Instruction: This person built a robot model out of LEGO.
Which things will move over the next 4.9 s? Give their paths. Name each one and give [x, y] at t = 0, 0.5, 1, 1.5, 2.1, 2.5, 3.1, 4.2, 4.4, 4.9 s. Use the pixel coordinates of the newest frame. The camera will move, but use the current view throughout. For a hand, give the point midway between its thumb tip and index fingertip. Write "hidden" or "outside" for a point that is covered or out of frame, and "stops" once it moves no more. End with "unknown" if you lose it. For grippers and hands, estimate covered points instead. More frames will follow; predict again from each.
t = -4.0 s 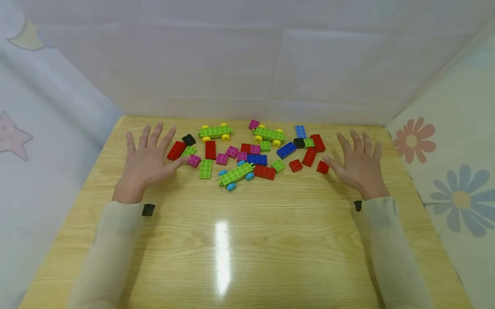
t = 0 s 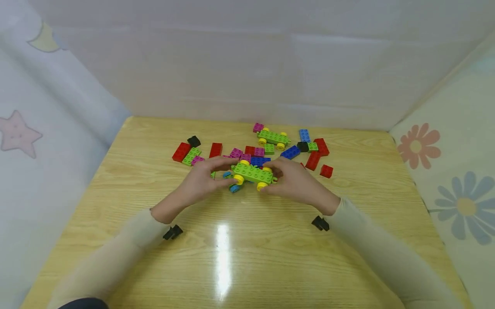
green LEGO car base with yellow wheels: [254, 173] [264, 192] [265, 197] [265, 197] [261, 201] [257, 202] stops
left hand: [232, 171] [242, 189] [245, 190] [244, 190] [241, 195] [244, 213] stops
right hand: [255, 178] [265, 199] [264, 205] [263, 210] [261, 214] [258, 215] [257, 214] [259, 198] [260, 183] [256, 157]

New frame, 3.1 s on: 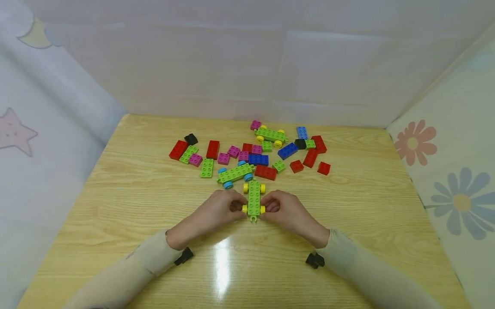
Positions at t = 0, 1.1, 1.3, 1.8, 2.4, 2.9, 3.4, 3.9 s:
right hand: [254, 211] [257, 195] [258, 180] [254, 154] [251, 147] stops

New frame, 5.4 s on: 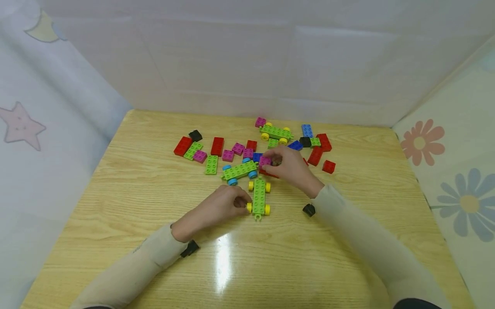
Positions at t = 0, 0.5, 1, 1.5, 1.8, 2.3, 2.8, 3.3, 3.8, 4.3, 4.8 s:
magenta square LEGO brick: [265, 160] [264, 172] [263, 181] [262, 185] stops
right hand: [256, 162] [256, 176] [253, 184] [253, 188] stops

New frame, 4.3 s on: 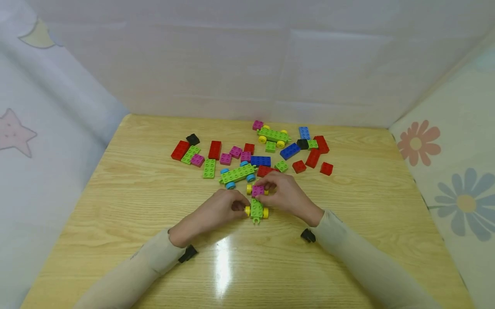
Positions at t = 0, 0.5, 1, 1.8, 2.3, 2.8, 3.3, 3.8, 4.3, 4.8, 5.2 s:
left hand: [242, 211] [242, 210] [242, 211] [241, 212] [240, 213] [240, 213] [238, 216] stops
right hand: [249, 193] [251, 191] [265, 181] [272, 171] [248, 163] [218, 161] [201, 164] stops

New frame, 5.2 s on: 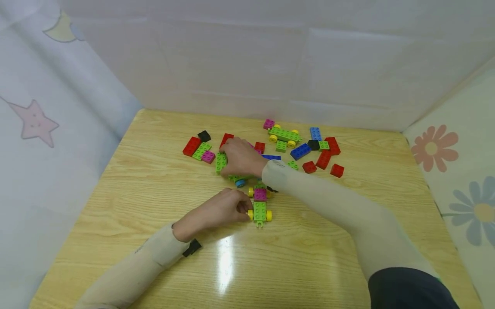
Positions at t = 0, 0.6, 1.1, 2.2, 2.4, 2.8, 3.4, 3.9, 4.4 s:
lime green 2x4 LEGO brick: [222, 163] [232, 158] [249, 167] [262, 197] stops
right hand: [213, 163] [223, 160] [241, 168] [254, 197] stops

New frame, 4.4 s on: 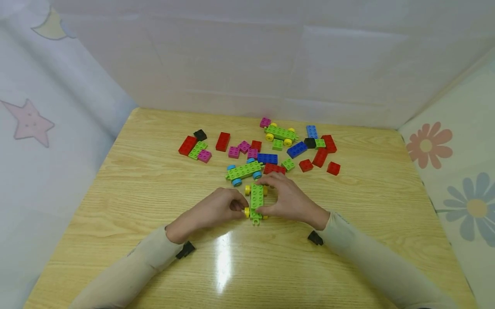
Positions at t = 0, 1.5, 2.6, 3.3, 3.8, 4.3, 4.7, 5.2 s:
red square LEGO brick: [306, 166] [306, 166] [306, 166] [306, 165] [306, 166] [306, 167] [308, 165] [294, 169]
left hand: [240, 213] [250, 194] stops
right hand: [249, 197] [258, 193] [302, 164] [299, 164] [299, 166] [299, 166] [299, 165] [286, 170]

